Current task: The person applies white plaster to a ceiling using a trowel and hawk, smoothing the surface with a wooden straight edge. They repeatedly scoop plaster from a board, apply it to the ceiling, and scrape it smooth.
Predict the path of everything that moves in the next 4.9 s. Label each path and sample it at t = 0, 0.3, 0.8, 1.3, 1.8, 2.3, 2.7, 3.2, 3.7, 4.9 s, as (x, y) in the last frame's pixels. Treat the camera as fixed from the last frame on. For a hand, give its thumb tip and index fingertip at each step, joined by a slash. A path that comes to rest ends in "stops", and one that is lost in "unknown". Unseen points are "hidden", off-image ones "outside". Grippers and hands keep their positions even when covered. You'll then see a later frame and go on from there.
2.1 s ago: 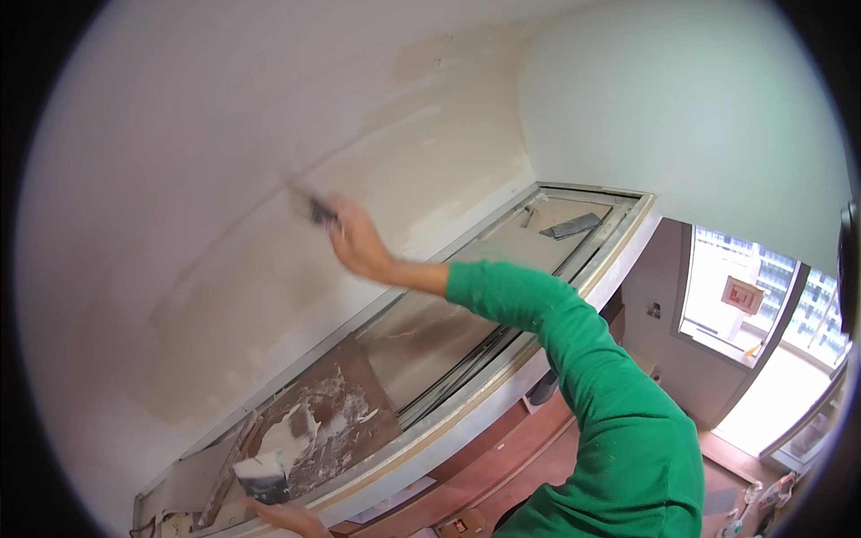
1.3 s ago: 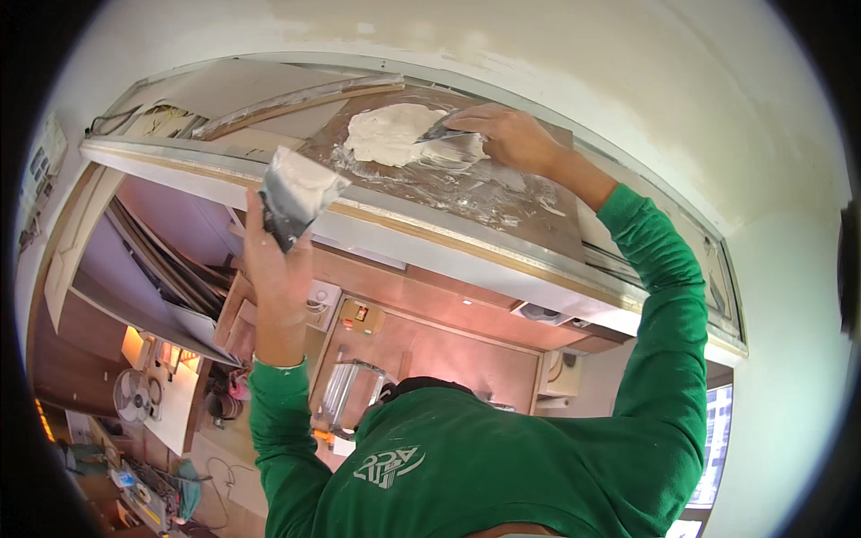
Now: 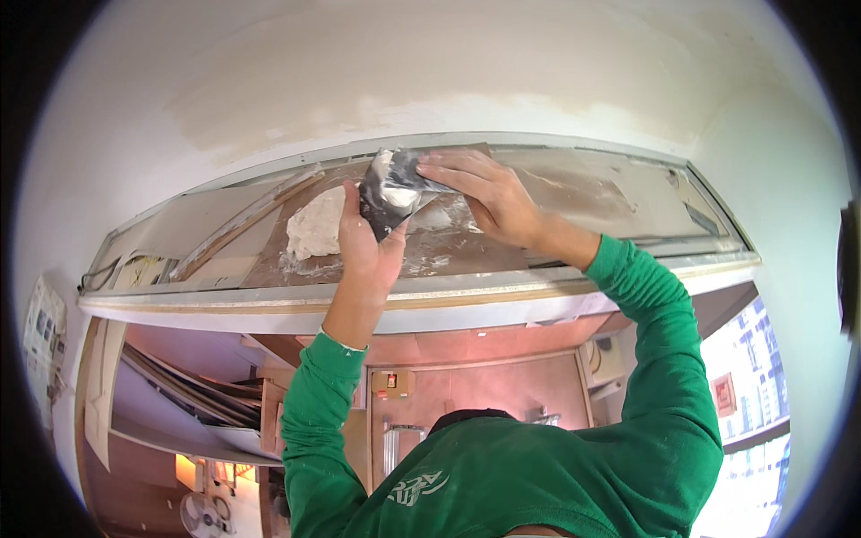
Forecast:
dark metal plaster scraper: (420, 171) (469, 180) (496, 231) (701, 59) outside (388, 183) (368, 200) (344, 242) (403, 150) (697, 141)
dark metal plaster scraper: (387, 196) (352, 199) (421, 194) (297, 231) (284, 256) (317, 223) (306, 281) (244, 340) (282, 269) (549, 201)
left hand: (344, 187)/(373, 174) (300, 209)/(309, 194) (414, 252)/(399, 197) (284, 249)/(273, 236) (278, 283)/(273, 278) (287, 232)/(315, 209) (264, 283)/(278, 262) (213, 350)/(220, 333) (244, 271)/(264, 256) (549, 232)/(544, 194)
right hand: (473, 188)/(429, 165) (501, 183)/(485, 171) (532, 207)/(493, 196) (695, 64)/(703, 59) outside (471, 208)/(423, 186) (420, 216)/(374, 202) (379, 227)/(345, 243) (430, 155)/(409, 148) (717, 158)/(705, 137)

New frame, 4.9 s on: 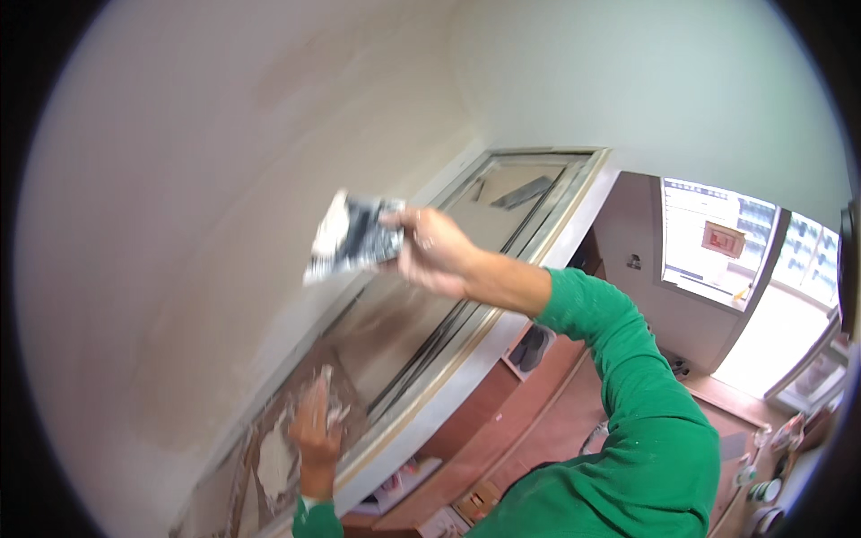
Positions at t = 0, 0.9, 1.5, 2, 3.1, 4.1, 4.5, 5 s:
dark metal plaster scraper: (355, 235) outside (432, 13) (375, 221) hidden hidden hidden hidden
dark metal plaster scraper: (324, 390) hidden hidden (377, 333) (264, 432) (245, 446) (242, 440) (240, 435)
left hand: (337, 412)/(322, 384) (322, 443)/(304, 437) (315, 442)/(295, 438) (344, 337)/(359, 321) (242, 458)/(248, 436) (237, 472)/(243, 450) (230, 467)/(240, 445) (225, 458)/(237, 438)
right hand: (385, 218)/(365, 214) (460, 7)/outside (424, 33)/(439, 13) (418, 232)/(376, 214) (305, 383)/(276, 381) (269, 419)/(267, 414) (264, 416)/(263, 413) (265, 407)/(256, 405)

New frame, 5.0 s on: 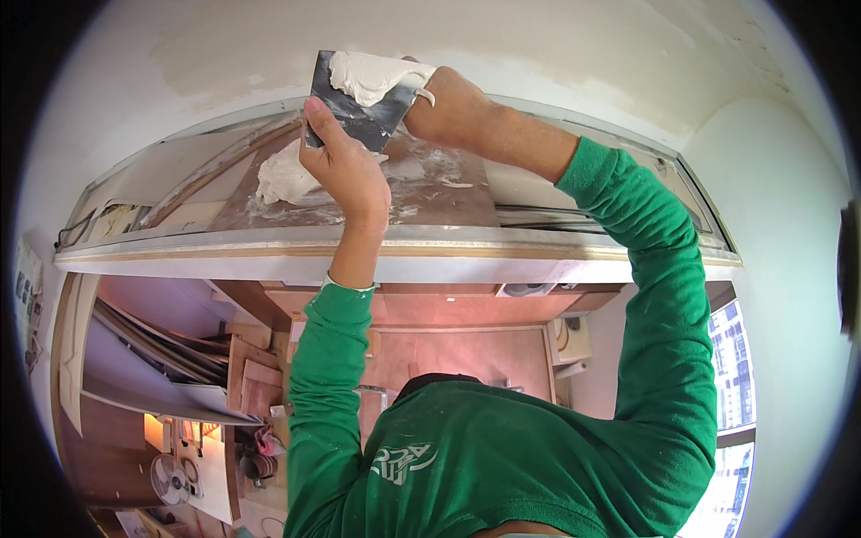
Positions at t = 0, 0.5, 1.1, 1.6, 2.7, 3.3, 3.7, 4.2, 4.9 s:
dark metal plaster scraper: hidden hidden (341, 51) (354, 47) (433, 135) (736, 93) (787, 107) (767, 99) (379, 140)
dark metal plaster scraper: (363, 98) (361, 102) (334, 102) (350, 98) (380, 113) (278, 183) hidden hidden (248, 257)
left hand: (309, 107)/(344, 100) (295, 117)/(331, 101) (281, 130)/(306, 109) (293, 131)/(322, 110) (367, 194)/(351, 111) (281, 173)/(281, 166) (273, 161)/(276, 156) (252, 174)/(254, 167) (210, 281)/(221, 258)
right hand: (406, 102)/(391, 92) (400, 92)/(375, 64) (401, 84)/(365, 33) (404, 85)/(382, 33) (489, 127)/(460, 121) (736, 101)/(729, 96) (775, 98)/(782, 106) (754, 103)/(762, 99) (433, 128)/(392, 127)

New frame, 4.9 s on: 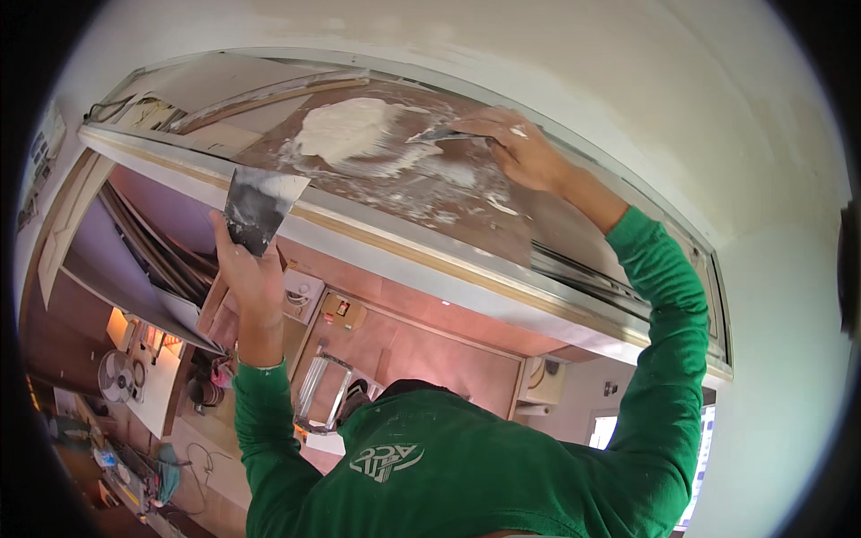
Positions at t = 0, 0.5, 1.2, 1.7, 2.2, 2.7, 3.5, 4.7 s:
dark metal plaster scraper: (441, 134) (392, 131) (413, 109) (469, 123) (481, 99) (531, 153) (611, 262) hidden
dark metal plaster scraper: (261, 207) (214, 221) (387, 138) (402, 153) (423, 137) (434, 127) (591, 190) (410, 171)
left hand: (214, 219)/(232, 198) (179, 231)/(194, 215) (342, 113)/(375, 114) (355, 127)/(386, 124) (375, 114)/(402, 113) (382, 100)/(419, 103) (552, 283)/(564, 161) (438, 147)/(446, 142)
right hand: (500, 144)/(459, 126) (427, 129)/(395, 130) (487, 166)/(445, 107) (513, 155)/(485, 120) (495, 153)/(493, 116) (528, 168)/(531, 180) (638, 274)/(632, 273) (834, 207)/(839, 222)

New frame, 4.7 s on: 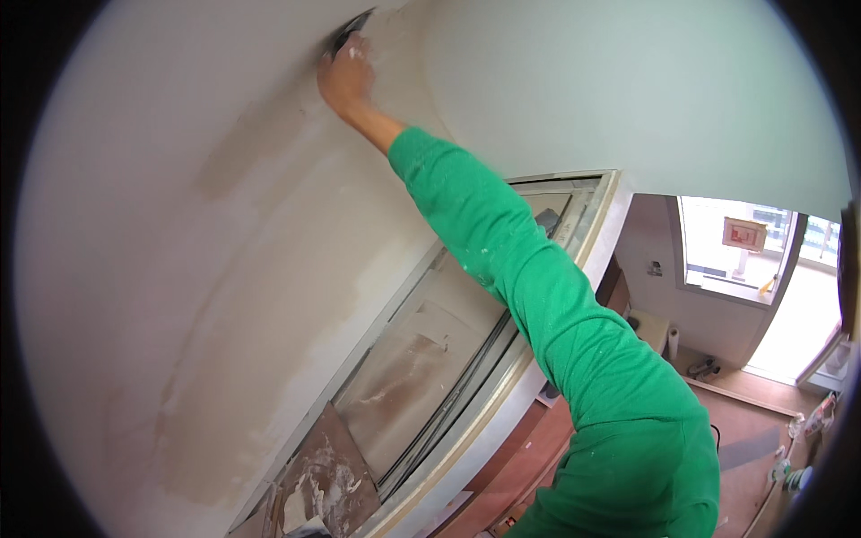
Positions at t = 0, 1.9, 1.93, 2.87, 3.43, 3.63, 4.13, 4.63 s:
dark metal plaster scraper: (350, 32) (296, 463) (291, 462) (312, 518) (278, 269) (322, 117) (339, 74) (374, 63)
dark metal plaster scraper: (309, 529) outside outside (266, 517) (298, 528) outside outside (297, 531)
left hand: (298, 512)/(304, 499) outside outside outside/(260, 528) outside/(295, 528) outside outside outside/(280, 523)
right hand: (333, 57)/(355, 36) (295, 443)/(289, 457) (294, 444)/(286, 457) (329, 505)/(318, 503) (298, 272)/(288, 268) (332, 138)/(338, 139) (358, 55)/(347, 51) (391, 62)/(377, 63)

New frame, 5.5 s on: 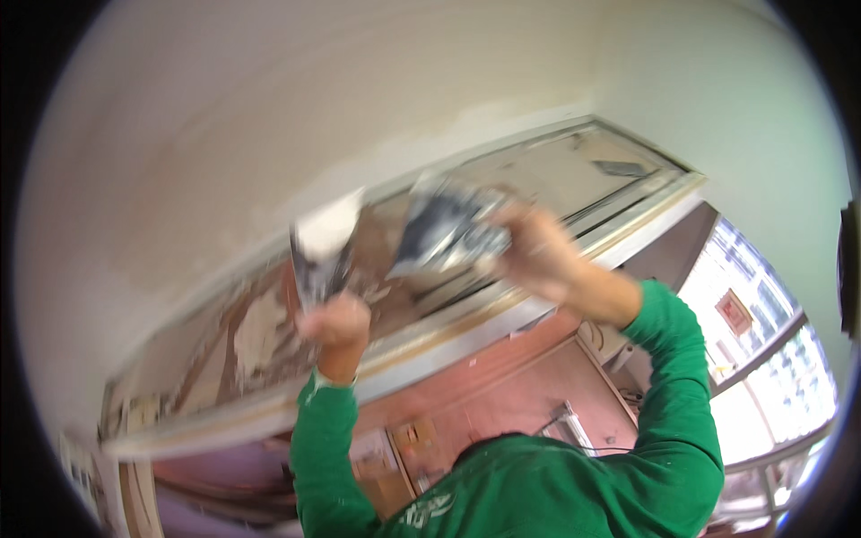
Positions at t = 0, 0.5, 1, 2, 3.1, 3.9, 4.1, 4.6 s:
dark metal plaster scraper: (447, 226) (528, 5) outside (293, 302) (238, 323) (312, 325) (307, 323) outside
dark metal plaster scraper: (323, 249) (326, 296) (336, 310) (246, 436) (251, 350) (257, 328) (253, 311) (234, 353)
left hand: (297, 296)/(278, 255) (339, 330)/(327, 292) (343, 343)/(328, 308) (220, 454)/(223, 432) (217, 358)/(230, 342) (262, 408)/(233, 332) (264, 389)/(239, 315) (210, 374)/(222, 359)
right hand: (484, 216)/(460, 207) (547, 12)/(538, 4) outside (336, 283)/(298, 295) (299, 319)/(242, 319) (342, 305)/(319, 306) (346, 284)/(319, 289) outside

